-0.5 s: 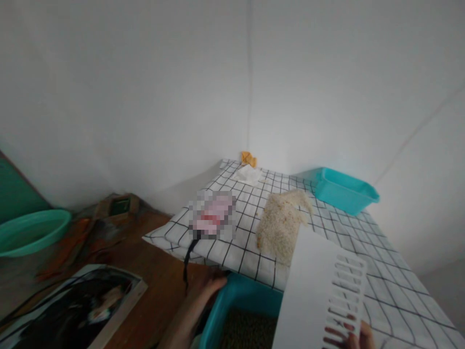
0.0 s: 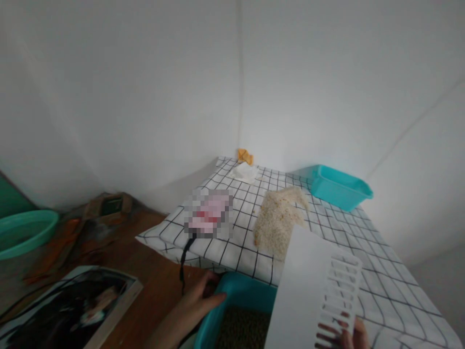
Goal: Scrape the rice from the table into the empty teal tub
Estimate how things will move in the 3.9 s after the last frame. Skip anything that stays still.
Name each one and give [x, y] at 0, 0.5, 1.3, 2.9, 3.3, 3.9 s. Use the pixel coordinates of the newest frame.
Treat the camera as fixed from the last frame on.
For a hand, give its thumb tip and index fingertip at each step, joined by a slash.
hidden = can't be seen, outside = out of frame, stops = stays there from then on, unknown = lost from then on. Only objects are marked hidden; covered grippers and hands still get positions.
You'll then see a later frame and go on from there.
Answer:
white slotted plastic scraper: hidden hidden [301, 233] [297, 233] [293, 231] [286, 238]
teal tub of green beans: [248, 321] [252, 317] [248, 315] hidden [250, 310] hidden

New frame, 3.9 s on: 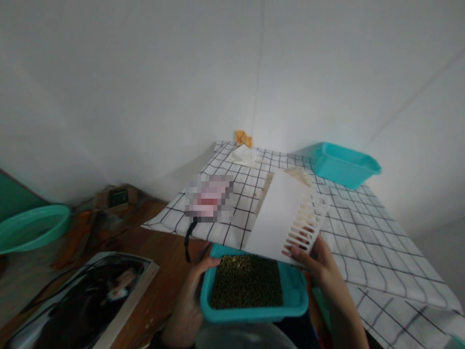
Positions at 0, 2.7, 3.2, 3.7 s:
white slotted plastic scraper: [288, 218] [281, 164] [263, 185] [259, 185]
right hand: [293, 246]/[295, 230] [306, 161]/[296, 163] [283, 172]/[277, 176] [277, 172]/[269, 176]

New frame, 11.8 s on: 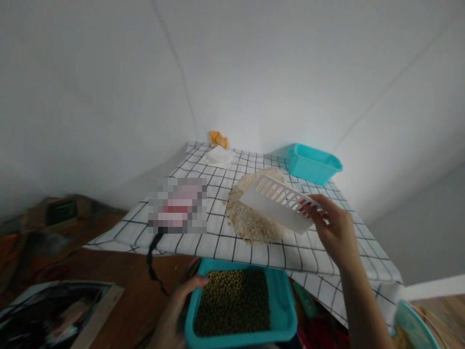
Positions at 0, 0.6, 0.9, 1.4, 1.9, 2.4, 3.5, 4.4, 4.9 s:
white slotted plastic scraper: [282, 204] [281, 231] [280, 234] [278, 236] [284, 241] [293, 243] [305, 251] [302, 246] [302, 246]
left hand: [206, 308]/[203, 284] [205, 301]/[205, 283] [208, 308]/[203, 285] [209, 309]/[205, 284] [208, 307]/[204, 285] [209, 315]/[205, 285] [210, 323]/[203, 284] [208, 313]/[203, 283] [206, 310]/[202, 286]
right hand: [308, 205]/[301, 203] [308, 230]/[300, 228] [308, 234]/[300, 230] [306, 236]/[299, 233] [313, 240]/[305, 237] [324, 244]/[316, 238] [336, 252]/[326, 243] [333, 249]/[325, 239] [334, 247]/[326, 237]

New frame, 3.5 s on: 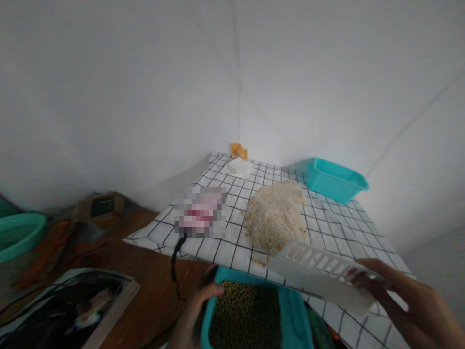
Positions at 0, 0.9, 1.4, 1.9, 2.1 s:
left hand: [223, 337]/[219, 294] [222, 326]/[219, 293] [220, 323]/[217, 295] [223, 321]/[220, 293] [223, 325]/[219, 295]

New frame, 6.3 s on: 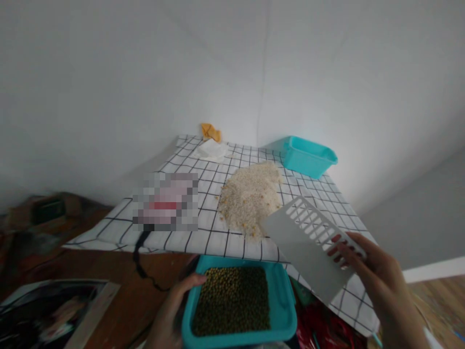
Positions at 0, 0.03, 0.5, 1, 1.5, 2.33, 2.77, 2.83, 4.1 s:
white slotted plastic scraper: [314, 247] [313, 248] [309, 252] [305, 254] [304, 256] [302, 235] [294, 233] [296, 231] [292, 237]
teal tub of green beans: [239, 302] [239, 301] [238, 299] [237, 299] [236, 299] [231, 295] [234, 296] stops
left hand: [204, 314]/[198, 284] [204, 313]/[199, 284] [200, 302]/[198, 282] unknown
right hand: [338, 245]/[333, 241] [338, 246]/[333, 243] [336, 250]/[332, 243] [330, 249]/[325, 244] [330, 254]/[324, 247] [325, 233]/[320, 229] [318, 229]/[313, 225] [319, 228]/[314, 224] [316, 234]/[310, 228]

